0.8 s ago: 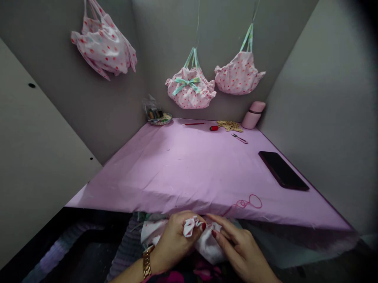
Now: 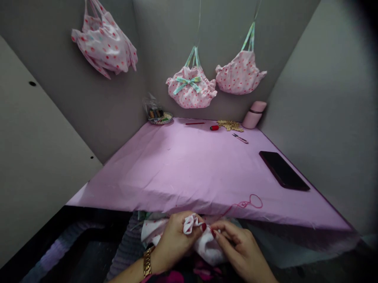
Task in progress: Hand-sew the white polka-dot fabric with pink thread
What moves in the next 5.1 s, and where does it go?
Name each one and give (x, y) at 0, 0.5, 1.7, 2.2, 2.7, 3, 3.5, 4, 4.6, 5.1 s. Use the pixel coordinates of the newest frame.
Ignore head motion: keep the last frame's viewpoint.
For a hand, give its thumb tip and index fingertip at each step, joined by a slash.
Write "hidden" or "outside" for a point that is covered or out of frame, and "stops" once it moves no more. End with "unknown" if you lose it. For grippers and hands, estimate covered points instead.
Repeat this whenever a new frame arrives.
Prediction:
needle with pink thread: (242, 204) (243, 208) (242, 209) (226, 214) (213, 219) (206, 223) (258, 221) (259, 226) (213, 226) (208, 227)
left hand: (203, 227)/(205, 231) (205, 228)/(204, 229) (205, 226)/(199, 230) (199, 219)/(194, 228) (200, 218)/(196, 225) (202, 222)/(200, 229) (201, 220)/(198, 230) (200, 220)/(197, 229) (201, 221)/(199, 228) (201, 221)/(200, 227)
right hand: (214, 232)/(208, 236) (210, 233)/(205, 238) (205, 229)/(197, 231) unknown

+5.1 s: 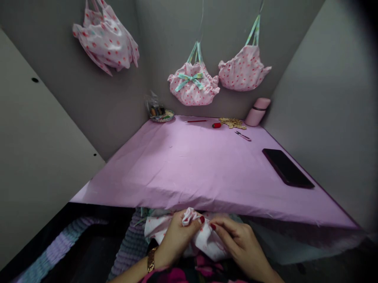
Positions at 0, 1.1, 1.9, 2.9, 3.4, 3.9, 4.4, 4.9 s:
needle with pink thread: (211, 223) (210, 223) (210, 224) (210, 224) (209, 225) (208, 225) (221, 229) (219, 237)
right hand: (215, 224)/(206, 227) (214, 224)/(203, 223) (212, 227)/(201, 223) (212, 226)/(205, 228) (209, 226)/(205, 232) (209, 224)/(206, 224) (241, 200)/(243, 200) unknown

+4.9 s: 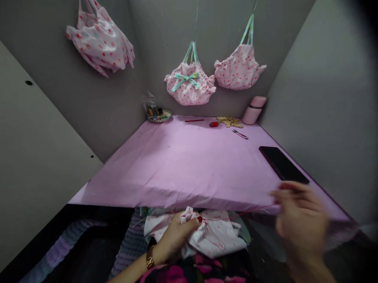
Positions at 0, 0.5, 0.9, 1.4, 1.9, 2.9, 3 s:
white polka-dot fabric: (207, 233) (202, 238) (204, 237) (206, 235) (206, 235) (195, 227) (195, 227)
needle with pink thread: (216, 234) (214, 242) (213, 236) (240, 202) (261, 196) (235, 196) (236, 195)
left hand: (201, 219)/(198, 225) (202, 221)/(201, 226) (204, 222)/(201, 229) (201, 222)/(199, 227) (202, 222)/(199, 226) (188, 206)/(187, 209) (187, 207)/(186, 209)

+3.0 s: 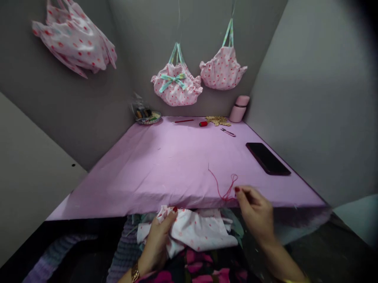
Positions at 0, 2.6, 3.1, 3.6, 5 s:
white polka-dot fabric: (188, 230) hidden (183, 225) (186, 230) (202, 244)

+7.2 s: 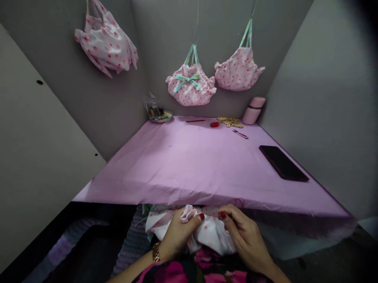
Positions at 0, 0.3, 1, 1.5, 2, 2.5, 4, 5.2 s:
right hand: (223, 215)/(216, 217) (218, 223)/(207, 220) (217, 225)/(204, 219) (215, 224)/(205, 209) (214, 226)/(202, 220) (214, 226)/(202, 220) (209, 223)/(207, 225) unknown

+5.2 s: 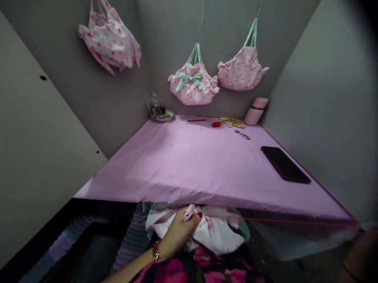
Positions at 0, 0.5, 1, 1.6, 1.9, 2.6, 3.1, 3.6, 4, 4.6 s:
needle with pink thread: hidden (210, 218) (208, 220) (251, 202) (265, 199) (248, 197) stops

